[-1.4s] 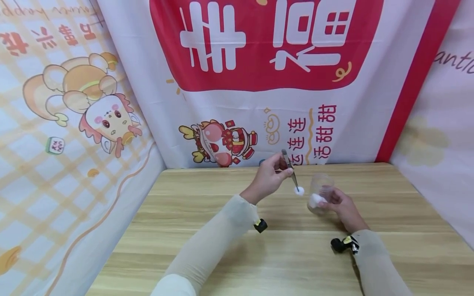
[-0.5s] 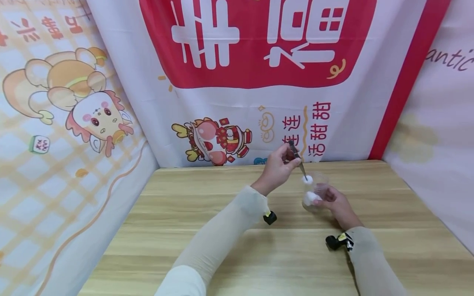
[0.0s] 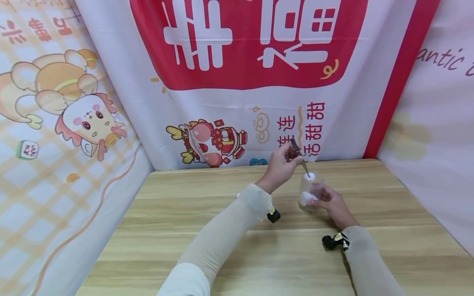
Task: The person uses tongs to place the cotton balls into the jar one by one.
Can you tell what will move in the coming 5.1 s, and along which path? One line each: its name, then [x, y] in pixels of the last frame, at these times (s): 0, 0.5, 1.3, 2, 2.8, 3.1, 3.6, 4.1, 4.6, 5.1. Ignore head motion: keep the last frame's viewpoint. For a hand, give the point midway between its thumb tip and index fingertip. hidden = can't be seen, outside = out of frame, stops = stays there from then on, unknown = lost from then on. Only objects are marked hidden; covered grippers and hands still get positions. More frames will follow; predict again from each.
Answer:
metal tweezers (tongs): [300, 157] [302, 159] [297, 163] [295, 161] [268, 166] [260, 168] [253, 170] [247, 172] [240, 174] [235, 175]
white cotton ball: [310, 177] [311, 177] [307, 180] [308, 194] hidden hidden hidden hidden hidden hidden
left hand: [298, 154] [299, 156] [295, 159] [293, 157] [265, 162] [257, 165] [250, 166] [243, 167] [237, 169] [232, 171]

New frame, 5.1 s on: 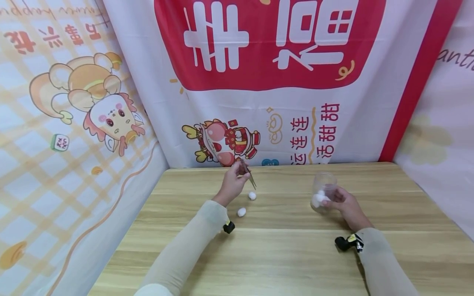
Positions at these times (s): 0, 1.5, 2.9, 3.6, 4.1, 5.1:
metal tweezers (tongs): [248, 173] [246, 181] [249, 173] [254, 170] [260, 167] [276, 161]
white cotton ball: [252, 196] [252, 196] [256, 191] [260, 187] [266, 184] [282, 179]
left hand: [246, 169] [245, 177] [247, 170] [252, 165] [257, 162] [273, 157]

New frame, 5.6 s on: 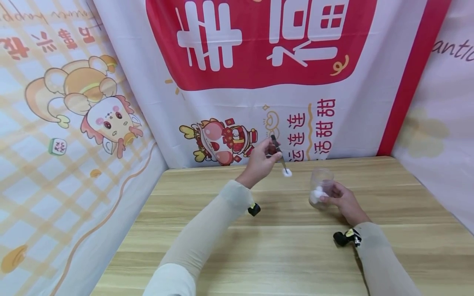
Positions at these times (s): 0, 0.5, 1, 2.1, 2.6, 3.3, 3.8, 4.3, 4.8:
metal tweezers (tongs): [280, 154] [289, 154] [295, 154] [307, 155] [313, 155] [313, 159] [311, 161] [309, 161] [303, 156]
white cotton ball: [287, 173] [297, 174] [303, 174] [316, 175] [323, 173] [322, 176] [320, 178] [319, 180] hidden
left hand: [277, 150] [287, 150] [293, 150] [305, 151] [311, 151] [311, 154] [310, 156] [306, 157] [301, 153]

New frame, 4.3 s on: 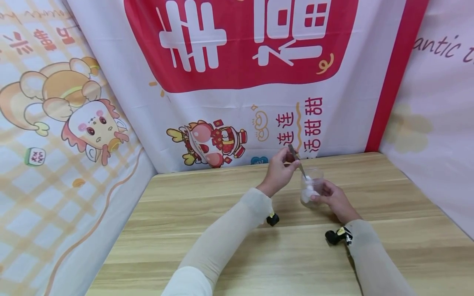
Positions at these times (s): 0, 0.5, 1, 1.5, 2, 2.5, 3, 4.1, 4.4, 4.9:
metal tweezers (tongs): [298, 161] [292, 156] [287, 160] [280, 163] [272, 166] [264, 167] [257, 171] [251, 177] stops
left hand: [295, 157] [290, 153] [284, 156] [277, 158] [268, 161] [262, 163] [253, 166] [248, 171] stops

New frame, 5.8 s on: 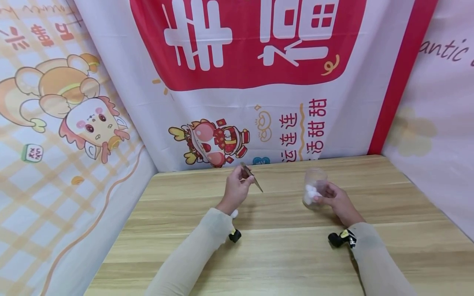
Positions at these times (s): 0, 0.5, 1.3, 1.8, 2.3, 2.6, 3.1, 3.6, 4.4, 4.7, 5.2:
metal tweezers (tongs): [253, 178] [254, 180] [233, 185] [228, 190] [224, 194] [224, 196] [225, 198] [226, 198] [222, 191] [224, 187] [229, 181]
white cotton ball: [235, 214] [235, 214] [235, 214] [235, 214] [235, 214] [235, 214] [235, 214] [233, 214] [232, 209] [234, 204] [240, 198]
left hand: [250, 173] [251, 175] [231, 182] [225, 186] [220, 190] [221, 191] [222, 194] [223, 195] [219, 187] [221, 183] [226, 178]

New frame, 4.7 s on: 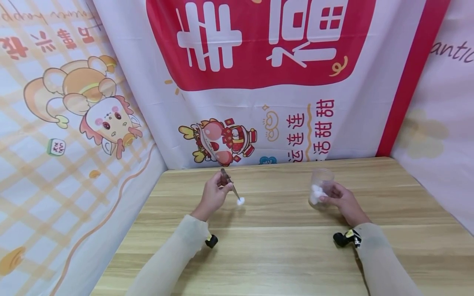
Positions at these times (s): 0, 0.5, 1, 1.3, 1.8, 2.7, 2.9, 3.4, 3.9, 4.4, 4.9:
metal tweezers (tongs): [231, 184] [237, 179] [244, 175] [252, 171] [261, 167] [278, 161] [282, 159] [292, 157] [301, 154] [309, 152] [310, 156]
white cotton ball: [241, 201] [247, 195] [255, 192] [262, 188] [272, 185] [290, 179] [294, 178] [304, 176] [314, 174] [320, 172] [321, 174]
left hand: [228, 181] [234, 176] [241, 172] [248, 168] [258, 164] [275, 157] [279, 156] [289, 154] [298, 151] [305, 149] [308, 152]

